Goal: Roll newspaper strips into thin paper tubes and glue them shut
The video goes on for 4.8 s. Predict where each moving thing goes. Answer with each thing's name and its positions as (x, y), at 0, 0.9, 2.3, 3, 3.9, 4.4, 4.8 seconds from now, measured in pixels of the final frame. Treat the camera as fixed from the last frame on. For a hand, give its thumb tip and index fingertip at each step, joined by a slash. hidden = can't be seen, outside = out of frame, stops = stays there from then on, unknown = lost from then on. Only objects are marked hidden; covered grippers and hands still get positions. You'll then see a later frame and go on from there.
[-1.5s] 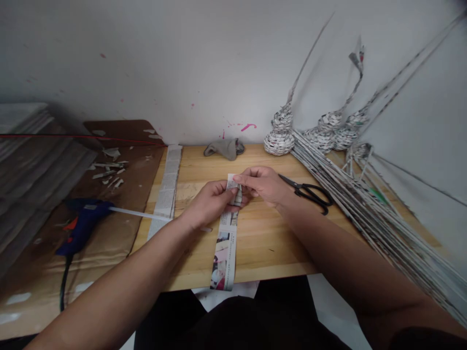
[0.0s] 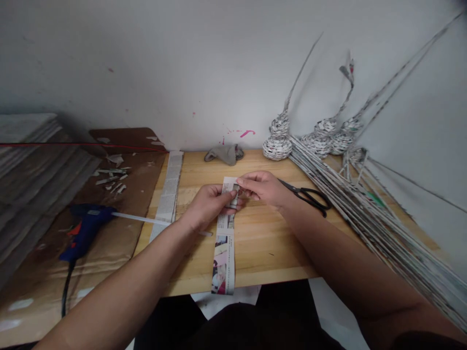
left hand: (242, 193)/(242, 194) (245, 193)/(245, 198) (243, 192)/(245, 198) (247, 201)/(247, 203) (243, 192)/(242, 196) (248, 203)/(248, 201) (250, 199)/(249, 203)
right hand: (236, 180)/(236, 188) (231, 182)/(236, 189) (232, 183)/(236, 189) (230, 185)/(239, 189) (234, 185)/(233, 191) (231, 185)/(238, 190) (228, 187)/(238, 190)

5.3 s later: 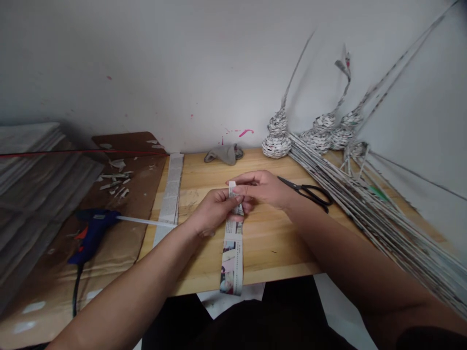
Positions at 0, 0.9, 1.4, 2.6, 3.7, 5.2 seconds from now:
left hand: (248, 197)/(250, 202) (253, 202)/(256, 208) (254, 206)/(258, 208) (251, 201)/(252, 203) (253, 205)/(254, 207) (253, 203)/(253, 207)
right hand: (233, 189)/(229, 189) (229, 189)/(235, 193) (230, 189)/(240, 191) (233, 189)/(238, 192) (232, 185)/(244, 189) (231, 180)/(238, 187)

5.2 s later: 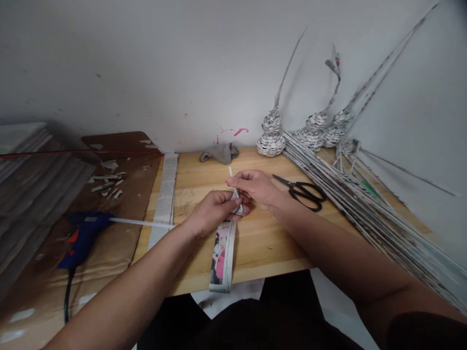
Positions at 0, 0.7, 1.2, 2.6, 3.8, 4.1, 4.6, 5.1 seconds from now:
left hand: (248, 200)/(249, 205) (249, 201)/(251, 205) (249, 200)/(249, 206) (251, 202)/(251, 210) (244, 195)/(247, 201) (242, 193)/(245, 198) (242, 194)/(244, 201) (244, 198)/(247, 205)
right hand: (226, 178)/(234, 185) (227, 185)/(234, 191) (228, 181)/(238, 187) (228, 182)/(239, 188) (213, 157)/(220, 156) (225, 164)/(223, 162) (227, 177)/(219, 183) (226, 180)/(224, 186)

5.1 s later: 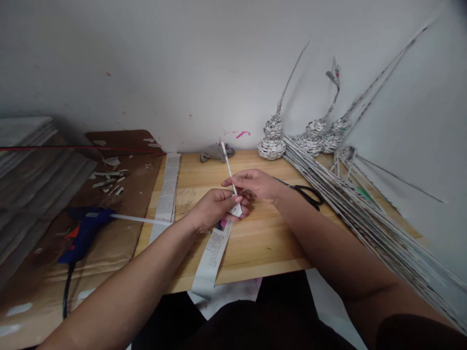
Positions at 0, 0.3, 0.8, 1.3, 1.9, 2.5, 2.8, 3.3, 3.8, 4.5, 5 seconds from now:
right hand: (228, 181)/(226, 187) (229, 181)/(231, 187) (230, 181)/(229, 187) (230, 182)/(237, 186) (231, 183)/(241, 185) (230, 183)/(235, 187) (230, 186)/(234, 190) (231, 180)/(236, 184) (231, 181)/(235, 186) (231, 181)/(239, 184) (230, 178)/(231, 183)

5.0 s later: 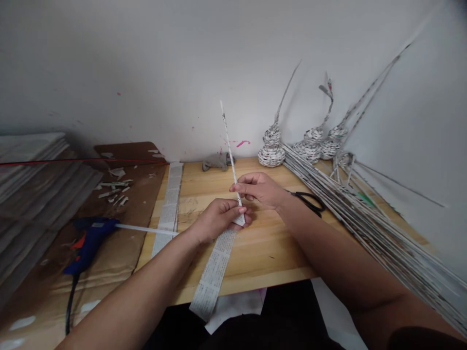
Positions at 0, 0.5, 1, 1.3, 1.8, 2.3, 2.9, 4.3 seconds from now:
newspaper strip rolled into a thin tube: (229, 231) (226, 215) (227, 212) (229, 211) (228, 210) (227, 210) (225, 214) (225, 223)
left hand: (248, 208)/(252, 216) (225, 182)/(231, 183) (228, 183)/(232, 184) (228, 186)/(227, 186) (226, 186)/(226, 185) (225, 183)/(222, 188) (228, 187)/(231, 188) (245, 203)/(244, 207)

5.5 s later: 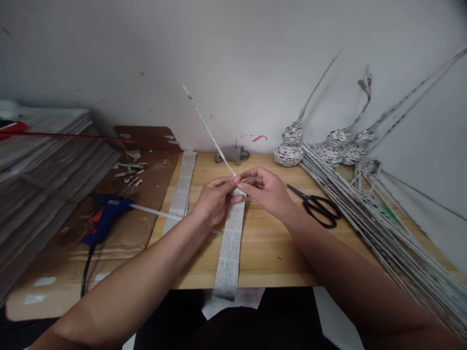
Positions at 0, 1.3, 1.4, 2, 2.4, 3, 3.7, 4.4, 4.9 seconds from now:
left hand: (242, 178)/(240, 179) (237, 175)/(235, 176) (236, 174)/(235, 176) (235, 175)/(235, 177) (233, 174)/(233, 180) (232, 174)/(231, 178) (236, 174)/(233, 179) (236, 180)/(235, 181) (246, 188)/(239, 191)
right hand: (238, 185)/(241, 179) (241, 185)/(232, 173) (241, 186)/(232, 174) (241, 188)/(230, 175) (241, 189)/(229, 177) (241, 189)/(229, 179) (236, 183)/(239, 190) (235, 191)/(237, 197) (240, 192)/(242, 189)

